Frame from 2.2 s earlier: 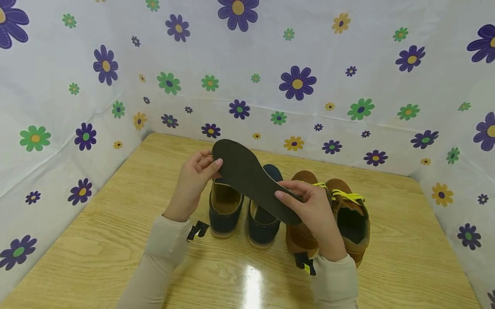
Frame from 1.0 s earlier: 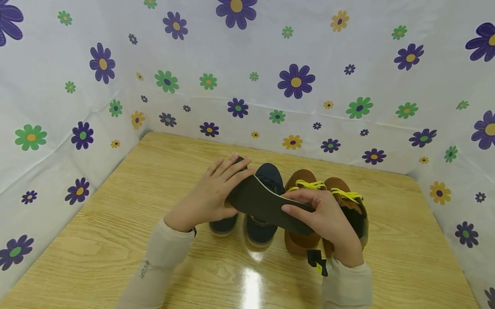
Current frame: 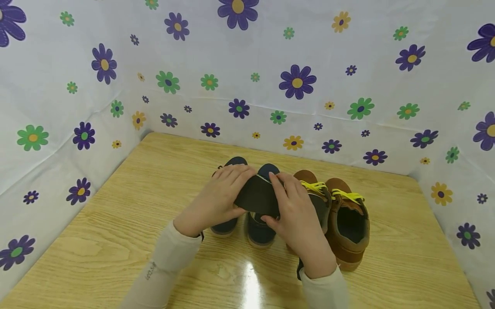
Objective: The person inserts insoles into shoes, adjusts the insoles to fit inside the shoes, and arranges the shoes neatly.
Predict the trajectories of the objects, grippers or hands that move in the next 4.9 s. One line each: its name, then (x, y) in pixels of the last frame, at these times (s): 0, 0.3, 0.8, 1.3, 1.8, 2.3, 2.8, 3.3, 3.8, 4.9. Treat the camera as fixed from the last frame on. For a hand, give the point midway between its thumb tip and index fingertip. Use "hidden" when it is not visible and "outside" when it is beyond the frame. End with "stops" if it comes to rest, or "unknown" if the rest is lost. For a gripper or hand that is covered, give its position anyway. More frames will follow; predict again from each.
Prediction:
black insole: (268, 197) (267, 197) (267, 197) (272, 186) (275, 189) (254, 225) (242, 228) (233, 220) (230, 216) (228, 213)
left hand: (244, 189) (244, 190) (248, 189) (225, 167) (218, 182) stops
right hand: (258, 194) (258, 194) (257, 194) (262, 190) (264, 189) (243, 213) (232, 221) (225, 211) (221, 207) (218, 200)

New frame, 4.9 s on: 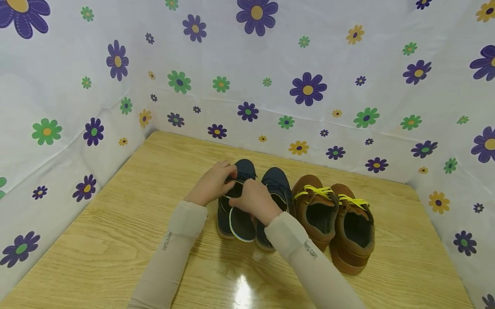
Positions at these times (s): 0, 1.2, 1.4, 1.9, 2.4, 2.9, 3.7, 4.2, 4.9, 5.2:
black insole: (239, 215) (234, 207) (237, 208) (238, 207) (237, 204) (237, 201) (234, 198) (231, 196) stops
right hand: (229, 201) (228, 221) (229, 235) (233, 231) (233, 223) (231, 215) (227, 205) (224, 201) stops

